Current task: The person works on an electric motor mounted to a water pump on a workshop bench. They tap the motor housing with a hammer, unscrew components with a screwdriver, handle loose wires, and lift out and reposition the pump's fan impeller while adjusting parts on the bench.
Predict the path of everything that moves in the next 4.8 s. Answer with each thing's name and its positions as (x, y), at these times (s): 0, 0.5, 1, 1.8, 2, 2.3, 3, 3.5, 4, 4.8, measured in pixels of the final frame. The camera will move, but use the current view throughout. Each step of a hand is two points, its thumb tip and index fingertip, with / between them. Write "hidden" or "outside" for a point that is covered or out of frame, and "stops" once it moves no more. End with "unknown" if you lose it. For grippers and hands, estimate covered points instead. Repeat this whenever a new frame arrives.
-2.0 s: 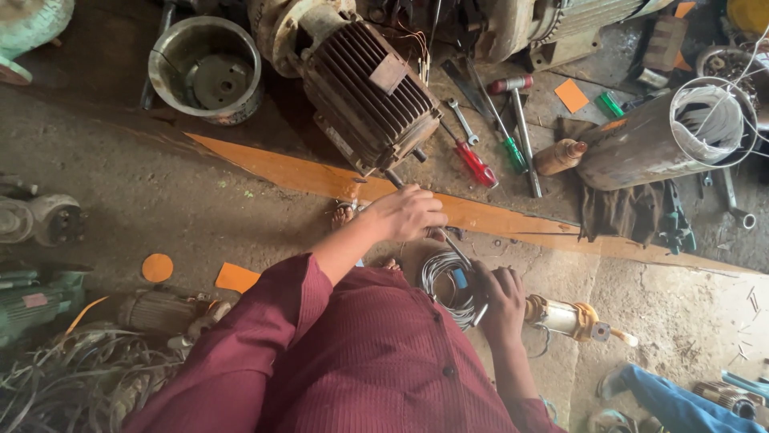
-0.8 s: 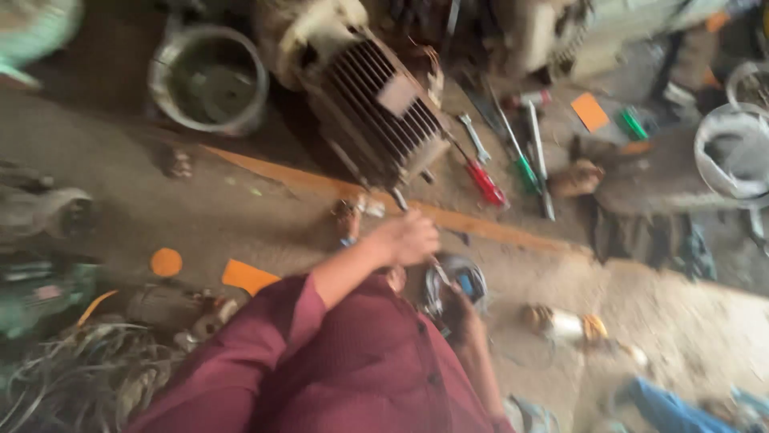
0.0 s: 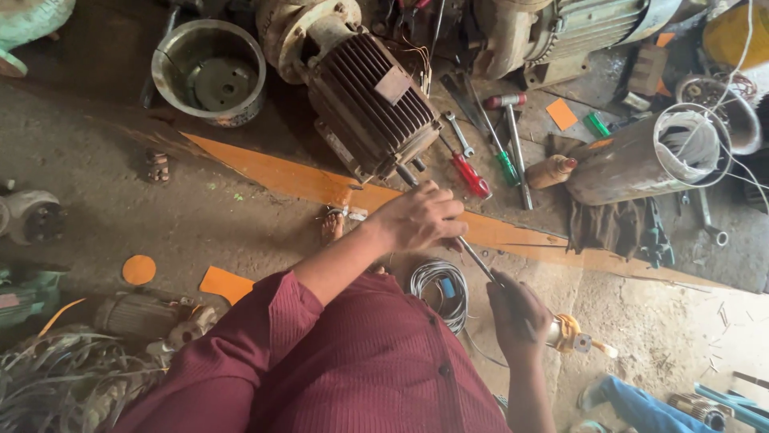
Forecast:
T-handle socket wrench: (460, 239) (463, 246) (458, 246) (465, 251) (464, 251) (464, 249) (462, 246) (458, 244) (462, 251) (445, 234)
left hand: (452, 230)/(457, 229) (475, 269)/(477, 256) (472, 261)/(471, 255) (471, 247)/(469, 250) (471, 243)/(467, 248) (471, 252)/(464, 246) (462, 247)/(455, 241) (463, 257)/(453, 244) (453, 243)/(462, 244) (447, 233)/(449, 232)
right hand: (490, 286)/(497, 271) (528, 295)/(533, 281) (504, 322)/(527, 316) (515, 315)/(521, 305) (511, 318)/(528, 313) (493, 299)/(519, 293) (537, 319)/(529, 315) (493, 277)/(492, 264) (509, 314)/(518, 286) (459, 272)/(454, 266)

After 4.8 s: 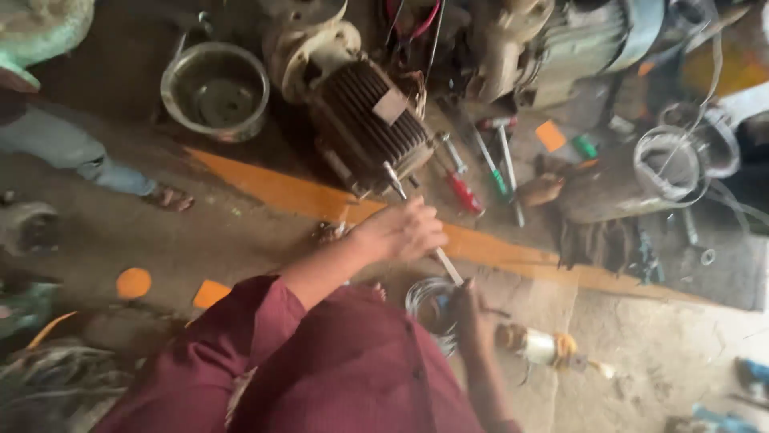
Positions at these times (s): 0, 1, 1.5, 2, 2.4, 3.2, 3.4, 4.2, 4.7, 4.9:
T-handle socket wrench: (437, 249) (452, 260) (449, 263) (445, 250) (434, 244) (470, 245) (464, 236) stops
left hand: (439, 248)/(441, 247) (455, 265)/(454, 258) (450, 260)/(445, 259) (447, 255)/(440, 250) (443, 259)/(435, 247) (459, 246)/(470, 241) (452, 230)/(465, 230) (471, 247)/(474, 241) (470, 249)/(468, 239) (468, 249)/(465, 238)
right hand: (452, 287)/(446, 281) (478, 298)/(486, 289) (469, 301)/(474, 293) (469, 295)/(471, 287) (463, 297)/(465, 290) (489, 280)/(494, 271) (484, 272)/(489, 260) (505, 283)/(525, 277) (504, 277)/(513, 284) (525, 294)/(519, 297)

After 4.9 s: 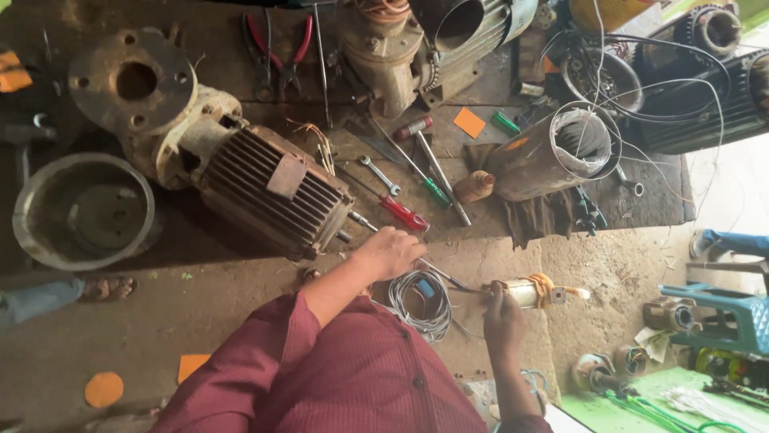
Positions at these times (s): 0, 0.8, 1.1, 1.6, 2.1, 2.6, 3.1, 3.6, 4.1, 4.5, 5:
T-handle socket wrench: (418, 260) (420, 258) (416, 258) (417, 259) (413, 253) (453, 206) (382, 143) (384, 157) stops
steel hammer: (23, 162) (23, 162) (23, 162) (23, 162) (23, 162) (23, 162) (23, 162) (23, 162) outside (359, 297) (355, 273)
left hand: (424, 265)/(418, 254) (422, 259)/(416, 250) (419, 258)/(413, 251) (419, 257)/(417, 252) (418, 256)/(411, 251) (370, 297)/(365, 285) (73, 310)/(49, 308) (43, 220)/outside (18, 246)/(26, 241) (227, 290)/(229, 268) (302, 261)/(318, 207)
right hand: (490, 286)/(486, 289) (453, 282)/(464, 266) (443, 277)/(459, 272) (468, 297)/(473, 268) (441, 274)/(440, 265) (460, 235)/(459, 222) (414, 178)/(397, 158) (439, 218)/(434, 202) (260, 308)/(255, 281) (347, 310)/(351, 296) (354, 277)/(341, 279)

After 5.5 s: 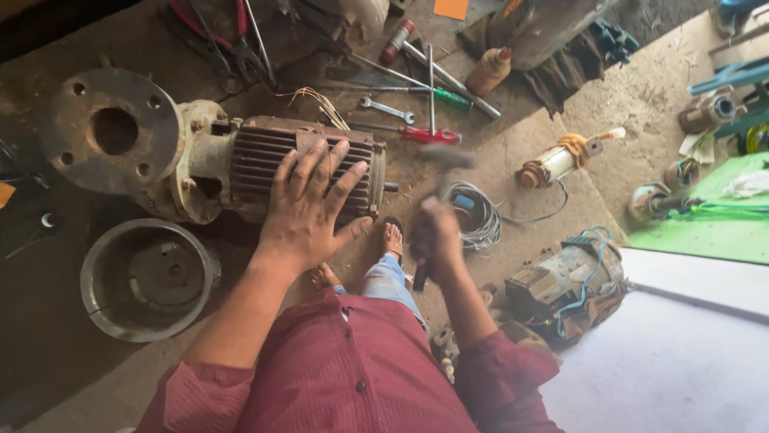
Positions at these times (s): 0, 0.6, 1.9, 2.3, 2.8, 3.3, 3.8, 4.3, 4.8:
steel hammer: (435, 198) (430, 105) (429, 115) stops
plastic fan impeller: (166, 272) (166, 272) (166, 272) (161, 259) (170, 264) (10, 295) (304, 226) (382, 185) (462, 153)
left hand: (368, 220)/(360, 163) (372, 217)/(358, 164) (299, 298)/(285, 284) (196, 262)/(151, 248) (170, 262)/(138, 236) (68, 317)/(45, 324) (276, 292)/(257, 268) (392, 224)/(374, 186) (384, 186)/(360, 145)
right hand: (426, 210)/(422, 213) (446, 131)/(446, 110) (400, 159)/(402, 179) (433, 159)/(416, 180) (410, 222)/(411, 221) (381, 233)/(383, 226) (370, 234)/(375, 191) (422, 209)/(422, 173) (467, 177)/(466, 148)

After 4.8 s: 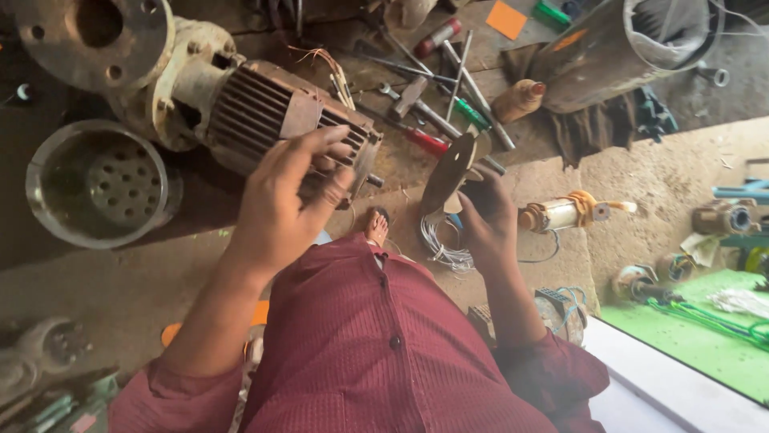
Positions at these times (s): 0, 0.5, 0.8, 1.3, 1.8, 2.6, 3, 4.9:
plastic fan impeller: (454, 174) (384, 181) (381, 178) (370, 182) (373, 180) (358, 181) stops
left hand: (354, 180)/(344, 129) (375, 214)/(371, 163) (380, 222)/(383, 164) (369, 225)/(381, 165) (371, 227)/(386, 162) (261, 231)/(243, 198) (46, 214)/(20, 202) unknown
right hand: (454, 199)/(463, 170) (392, 206)/(396, 185) (391, 209)/(395, 186) (379, 206)/(386, 185) (380, 214)/(392, 183) (429, 200)/(424, 188) (415, 173)/(413, 164) (463, 175)/(467, 167)

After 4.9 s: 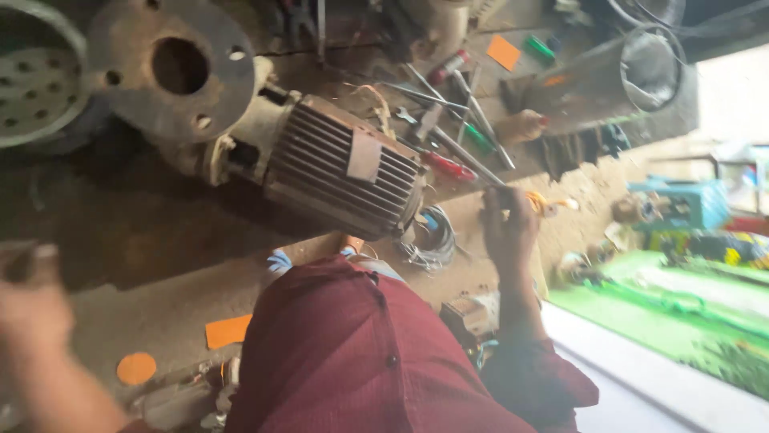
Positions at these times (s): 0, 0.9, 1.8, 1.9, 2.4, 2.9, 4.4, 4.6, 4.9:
steel hammer: (460, 153) (523, 140) (308, 100) (338, 108) (306, 117) (308, 115) (251, 224) (238, 223) hidden
thin metal pin: hidden (175, 144) (164, 118) (163, 118) (168, 120) (168, 119) hidden hidden hidden
right hand: (487, 199)/(489, 191) (518, 197)/(511, 183) (326, 181)/(307, 130) (331, 179)/(316, 127) (335, 194)/(319, 140) (321, 189)/(302, 142) (267, 251)/(240, 227) (255, 276)/(237, 229) (340, 283)/(324, 255)

